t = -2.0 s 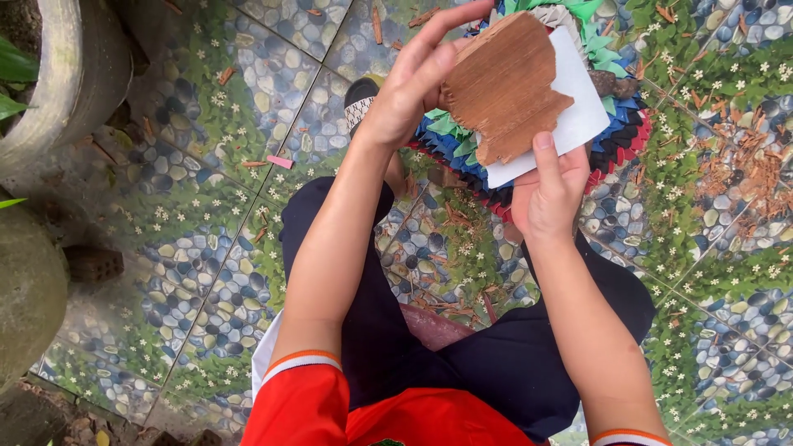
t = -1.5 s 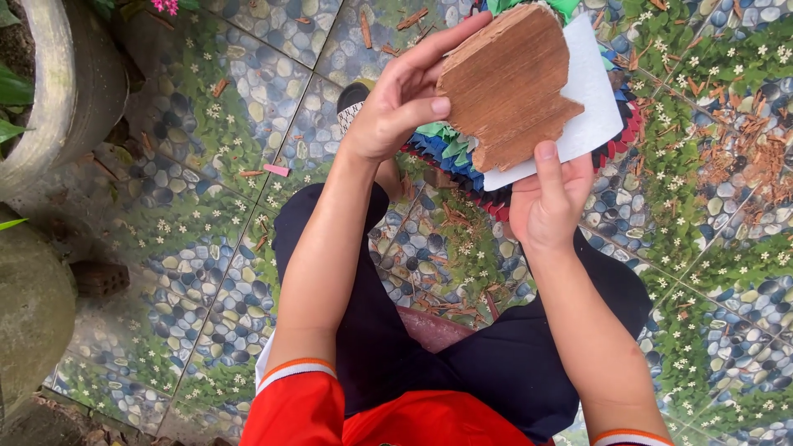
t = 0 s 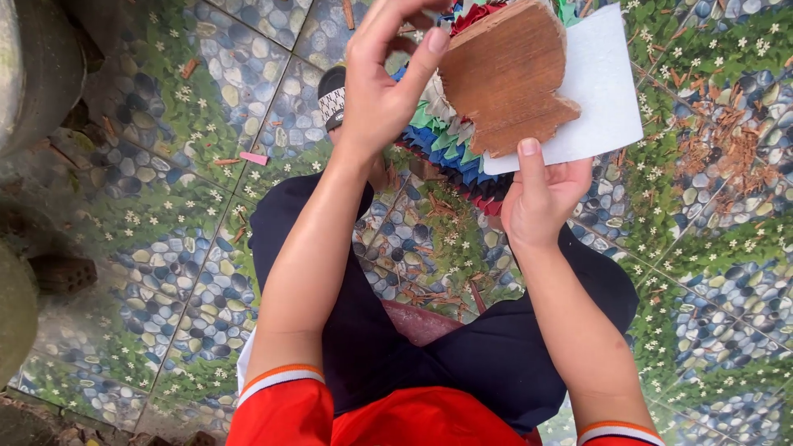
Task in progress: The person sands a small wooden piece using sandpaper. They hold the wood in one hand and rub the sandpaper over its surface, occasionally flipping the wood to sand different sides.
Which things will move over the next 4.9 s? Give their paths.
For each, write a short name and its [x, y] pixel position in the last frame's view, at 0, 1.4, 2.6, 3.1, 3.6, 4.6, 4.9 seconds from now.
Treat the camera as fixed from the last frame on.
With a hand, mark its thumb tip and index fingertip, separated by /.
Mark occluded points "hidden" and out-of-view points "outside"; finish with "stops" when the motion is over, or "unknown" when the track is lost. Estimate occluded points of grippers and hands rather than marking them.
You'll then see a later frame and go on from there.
flat brown wooden piece: [508, 77] [501, 97] hidden hidden hidden [474, 88] [485, 80]
white sandpaper sheet with blue back: [597, 89] [570, 94] hidden hidden [517, 95] [503, 73] [523, 65]
left hand: [447, 40]/[441, 2] [445, 74]/[491, 26] unknown
right hand: [526, 141]/[570, 107] [549, 125]/[556, 83] [493, 112]/[481, 107] unknown

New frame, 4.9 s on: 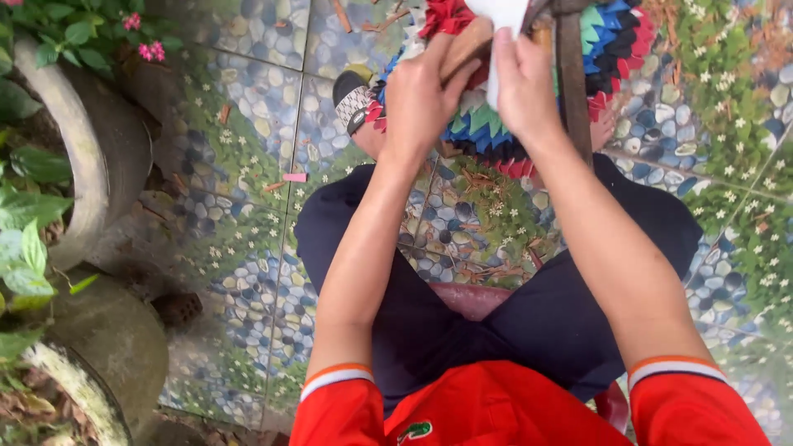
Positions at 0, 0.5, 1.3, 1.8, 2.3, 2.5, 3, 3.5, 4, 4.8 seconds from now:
flat brown wooden piece: [463, 47] [457, 52] [465, 67] [473, 58] [467, 54] [463, 66] [471, 103] [464, 115] [469, 126] [472, 118]
white sandpaper sheet with blue back: [501, 17] [492, 1] [490, 7] [516, 18] [515, 38] [503, 43] [542, 45] [480, 83] [499, 97] [499, 81]
left hand: [475, 65]/[457, 56] [473, 65]/[451, 66] [475, 74]/[456, 73] [478, 77]/[463, 65] [476, 65]/[452, 65] [475, 69]/[459, 58] [458, 118]/[474, 88] [459, 119]/[474, 108] [458, 121]/[473, 108] [460, 123]/[477, 99]
right hand: [503, 40]/[481, 66] [503, 46]/[509, 88] [499, 48]/[506, 90] [520, 55]/[509, 84] [505, 79]/[505, 113] [504, 79]/[504, 110] [574, 60]/[541, 61] [502, 109]/[487, 98] [516, 118]/[542, 154] [516, 114]/[541, 150]

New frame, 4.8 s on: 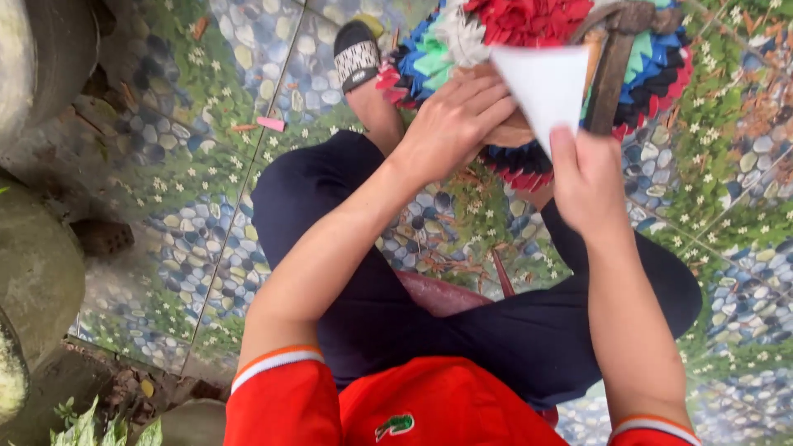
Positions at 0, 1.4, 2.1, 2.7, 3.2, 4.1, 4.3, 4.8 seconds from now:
flat brown wooden piece: [502, 114] [526, 88] [524, 86] [510, 80] [507, 88] [508, 78] [514, 85] [497, 88]
white sandpaper sheet with blue back: [546, 83] [583, 44] [577, 38] [576, 33] [567, 44] [566, 48] [562, 47] [571, 83]
left hand: [486, 116]/[514, 95] [511, 104]/[512, 88] [507, 94]/[506, 86] [512, 103]/[526, 74] [512, 104]/[529, 76] [515, 102]/[529, 72] [508, 106]/[533, 71] [490, 99]/[533, 71]
right hand: [555, 124]/[567, 169] [574, 101]/[551, 127] [570, 91]/[545, 116] [565, 97]/[545, 145] [578, 98]/[554, 142] [570, 147]/[556, 75] [561, 108]/[575, 64] [525, 144]/[569, 52]

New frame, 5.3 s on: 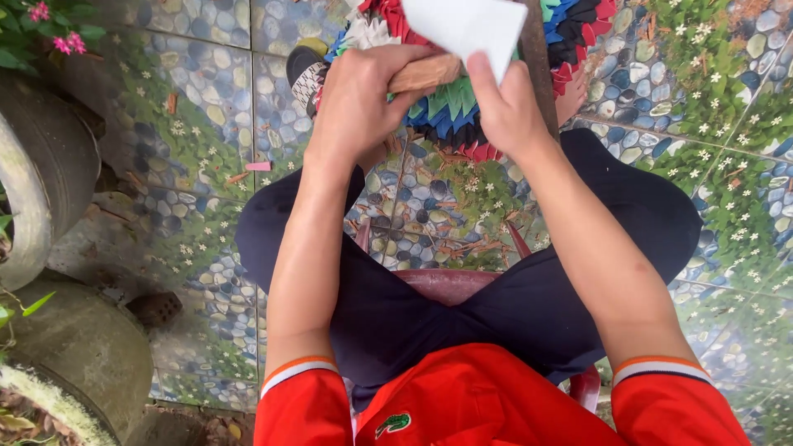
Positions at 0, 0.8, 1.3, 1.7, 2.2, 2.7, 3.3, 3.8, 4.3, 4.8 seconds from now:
white sandpaper sheet with blue back: [468, 25] [482, 35] [498, 41] [499, 31] [503, 38] [488, 32] [561, 19] [569, 30] [578, 26] [492, 31]
left hand: [427, 86]/[437, 63] [436, 78]/[413, 70] [430, 87]/[417, 71] [424, 85]/[410, 76] [437, 87]/[420, 77] [436, 86]/[424, 77] [434, 84]/[429, 70] [437, 86]/[431, 63] [435, 89]/[429, 62] [437, 88]/[430, 68]
right hand: [474, 69]/[465, 93] [482, 68]/[472, 41] [493, 68]/[485, 42] [494, 56]/[500, 35] [488, 59]/[480, 50] [483, 58]/[484, 97] [616, 22]/outside [630, 27]/outside [556, 44]/[546, 37] [474, 83]/[466, 68]

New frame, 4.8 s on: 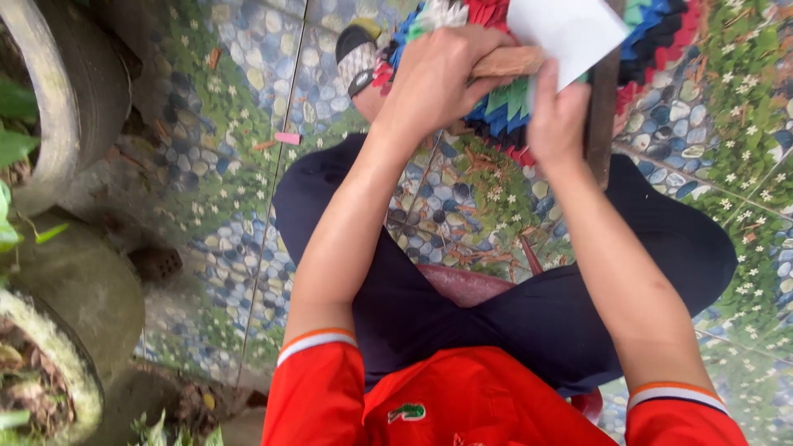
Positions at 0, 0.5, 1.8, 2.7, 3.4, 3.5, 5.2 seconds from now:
flat brown wooden piece: [506, 62] [486, 60] [487, 43] [466, 54] [460, 57] [463, 57] hidden
white sandpaper sheet with blue back: [567, 32] [519, 72] [573, 43] [538, 58] [520, 58] [519, 59] hidden
left hand: [502, 81]/[500, 59] [493, 66]/[482, 65] [496, 50]/[475, 19] [463, 70]/[464, 15] [463, 71]/[453, 15] [465, 71]/[454, 16] unknown
right hand: [540, 81]/[531, 66] [509, 105]/[530, 44] [544, 60]/[527, 88] [513, 89]/[511, 46] [502, 71]/[502, 69] [500, 73]/[497, 58] unknown

